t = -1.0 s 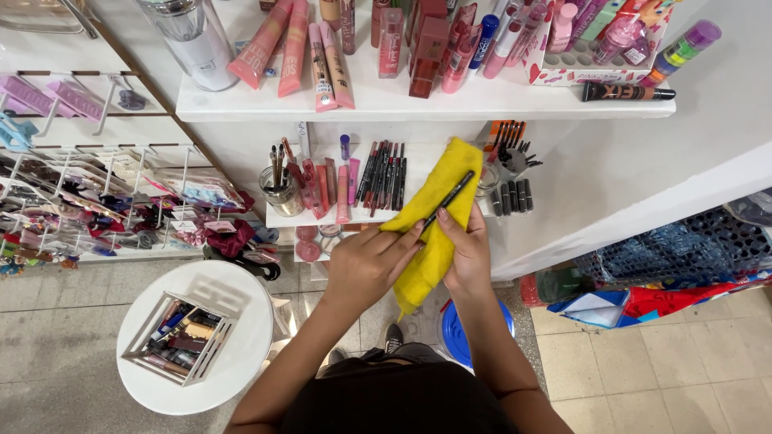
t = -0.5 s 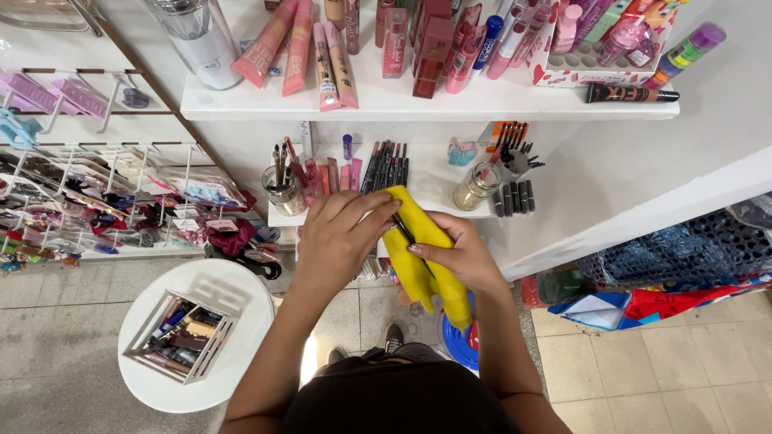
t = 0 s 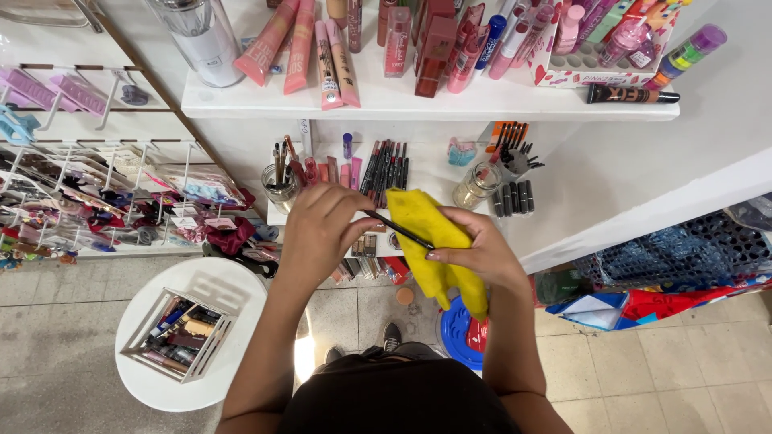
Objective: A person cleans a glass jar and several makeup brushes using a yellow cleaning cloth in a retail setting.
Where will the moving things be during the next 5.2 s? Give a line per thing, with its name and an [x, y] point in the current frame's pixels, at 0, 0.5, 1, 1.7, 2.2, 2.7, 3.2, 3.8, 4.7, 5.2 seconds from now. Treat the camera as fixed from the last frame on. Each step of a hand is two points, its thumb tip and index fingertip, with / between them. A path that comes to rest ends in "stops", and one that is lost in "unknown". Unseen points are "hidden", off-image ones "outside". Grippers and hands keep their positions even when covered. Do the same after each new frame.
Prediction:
yellow cleaning cloth: [432, 247] [463, 218] [430, 205] [419, 205] [438, 221] [440, 223] [441, 226] [440, 227] [439, 235] [424, 246]
black makeup pencil: [399, 229] [417, 209] [424, 189] [419, 185] [426, 197] [422, 197] [419, 203] [423, 204] [437, 217] [411, 258]
left hand: [379, 220]/[374, 206] [373, 215]/[381, 207] [387, 221]/[395, 214] [385, 222]/[393, 212] [391, 232]/[396, 216] [386, 227]/[391, 217] [378, 228]/[385, 224] [383, 232]/[390, 236] [401, 248]/[405, 249] [406, 228]/[416, 209]
right hand: [429, 259]/[424, 211] [455, 223]/[472, 186] [436, 221]/[429, 197] [443, 218]/[435, 191] [449, 212]/[467, 179] [461, 207]/[457, 181] [461, 210]/[455, 180] [457, 216]/[450, 188] [442, 211]/[446, 187] [397, 249]/[412, 206]

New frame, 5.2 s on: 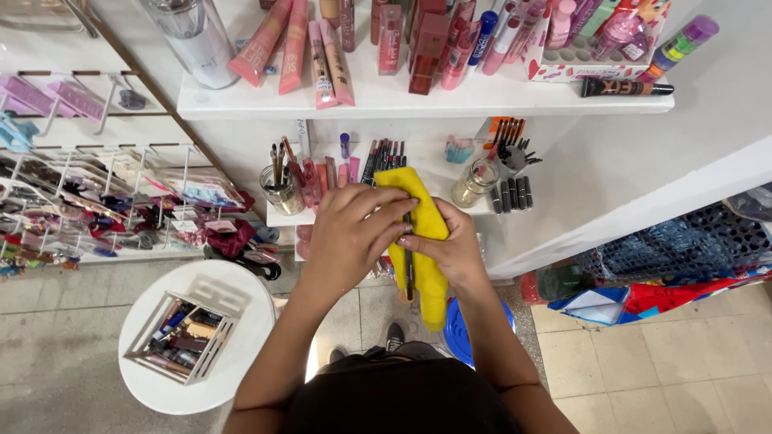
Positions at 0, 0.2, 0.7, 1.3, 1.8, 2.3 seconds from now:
yellow cleaning cloth: [422, 241] [423, 242] [424, 241] [493, 208] [430, 212] [435, 211]
black makeup pencil: [409, 253] [412, 256] [420, 255] [398, 187] [429, 189] [430, 187]
left hand: [403, 223]/[413, 203] [407, 230]/[409, 203] [397, 237]/[398, 223] [360, 201]/[363, 200] [387, 217]/[392, 214] [394, 227]/[392, 208]
right hand: [396, 244]/[410, 202] [400, 249]/[410, 204] [415, 255]/[412, 208] [489, 210]/[511, 185] [434, 228]/[426, 201] [442, 219]/[439, 202]

